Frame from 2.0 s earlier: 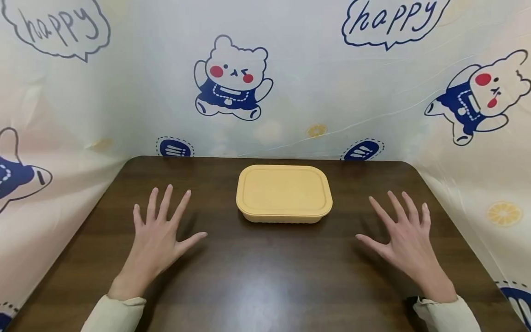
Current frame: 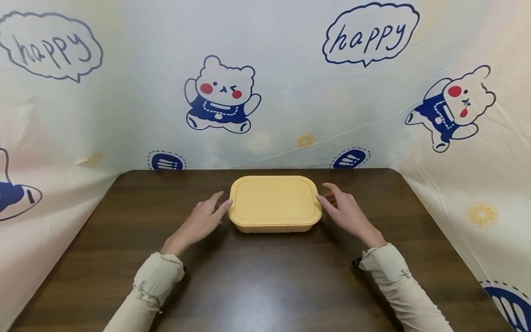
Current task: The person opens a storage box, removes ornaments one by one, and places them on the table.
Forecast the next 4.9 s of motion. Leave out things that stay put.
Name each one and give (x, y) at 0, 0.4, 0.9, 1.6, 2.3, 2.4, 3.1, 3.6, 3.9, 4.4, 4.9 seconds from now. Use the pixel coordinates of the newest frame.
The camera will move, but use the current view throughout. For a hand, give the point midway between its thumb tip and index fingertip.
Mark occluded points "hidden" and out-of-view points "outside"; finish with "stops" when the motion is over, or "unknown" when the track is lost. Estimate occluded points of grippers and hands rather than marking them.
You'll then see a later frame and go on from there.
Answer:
left hand: (220, 197) (227, 199) (227, 198) (226, 201) (226, 202) (226, 202) (227, 201) (229, 198) (229, 195) (229, 193) (228, 205)

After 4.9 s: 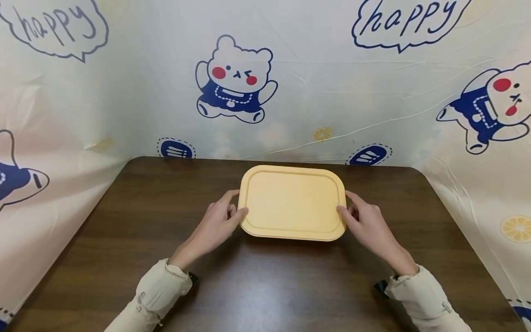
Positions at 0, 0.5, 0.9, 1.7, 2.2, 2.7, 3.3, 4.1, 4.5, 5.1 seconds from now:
yellow box lid: (292, 202) (290, 219) (289, 236) (288, 263) (286, 269) (287, 257) stops
left hand: (238, 201) (234, 219) (235, 235) (232, 263) (233, 269) (239, 262) (233, 229) (239, 187) (239, 190) (245, 198)
right hand: (333, 200) (332, 217) (330, 234) (331, 263) (326, 266) (325, 255) (327, 231) (312, 199) (304, 202) (304, 207)

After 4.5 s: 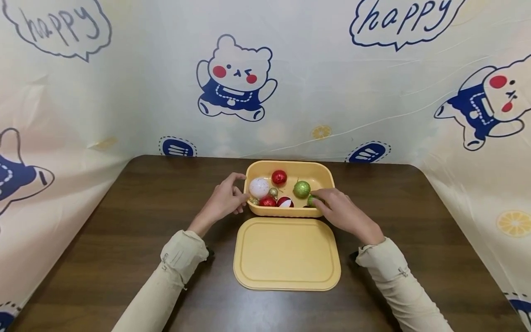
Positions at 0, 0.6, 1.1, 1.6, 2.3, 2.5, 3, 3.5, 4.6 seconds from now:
green glitter ball ornament: (313, 200) (313, 206) (312, 206) (312, 206) (317, 202) (320, 199) (321, 198) (328, 194) (362, 187)
right hand: (304, 198) (304, 203) (302, 203) (302, 203) (306, 198) (309, 195) (311, 193) (319, 189) (354, 181)

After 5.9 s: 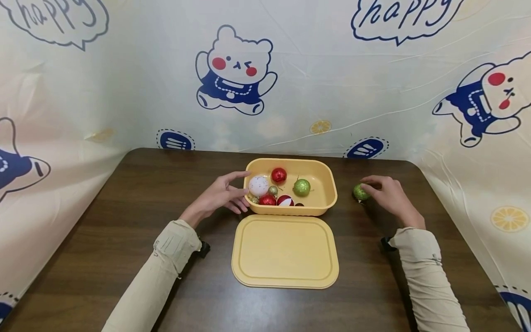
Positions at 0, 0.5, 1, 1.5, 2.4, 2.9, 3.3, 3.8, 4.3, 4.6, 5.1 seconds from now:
green glitter ball ornament: (301, 187) (301, 187) (301, 187) (301, 187) (301, 187) (299, 188) (299, 187) (299, 186) (306, 178) (310, 179) (322, 175)
right hand: (355, 183) (356, 178) (347, 176) (326, 175) (294, 184) (291, 186) (291, 186) (291, 184) (297, 177) (303, 176) (315, 175)

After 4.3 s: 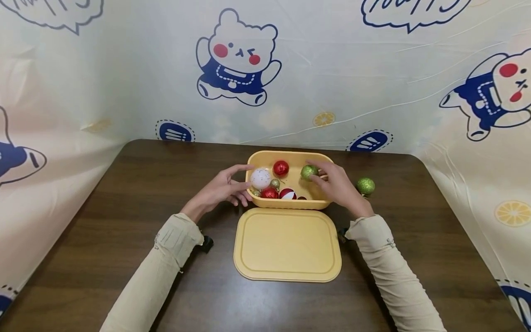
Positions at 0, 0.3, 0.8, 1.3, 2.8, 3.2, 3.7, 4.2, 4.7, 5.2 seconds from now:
green glitter ball ornament: (309, 172) (314, 173) (327, 169) (342, 168) (387, 187) (384, 189) stops
right hand: (300, 170) (307, 170) (319, 169) (335, 166) (380, 181) (376, 183) (374, 181) (377, 176) (360, 170) (324, 171)

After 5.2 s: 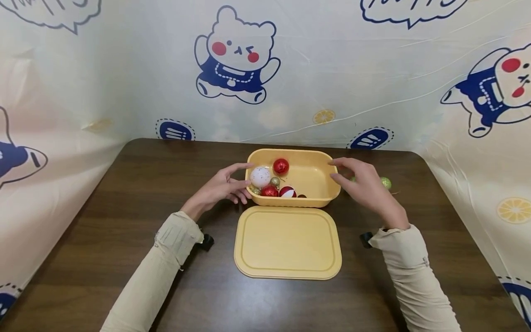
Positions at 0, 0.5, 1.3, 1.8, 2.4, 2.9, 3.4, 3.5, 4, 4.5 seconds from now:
red and white ball ornament: (288, 193) (288, 193) (286, 192) (291, 185) (302, 174) (308, 170) (326, 163) (330, 161) (346, 166) (349, 171)
right hand: (323, 169) (291, 172) (277, 190) (282, 179) (292, 172) (301, 168) (319, 161) (323, 159) (337, 164) (344, 167)

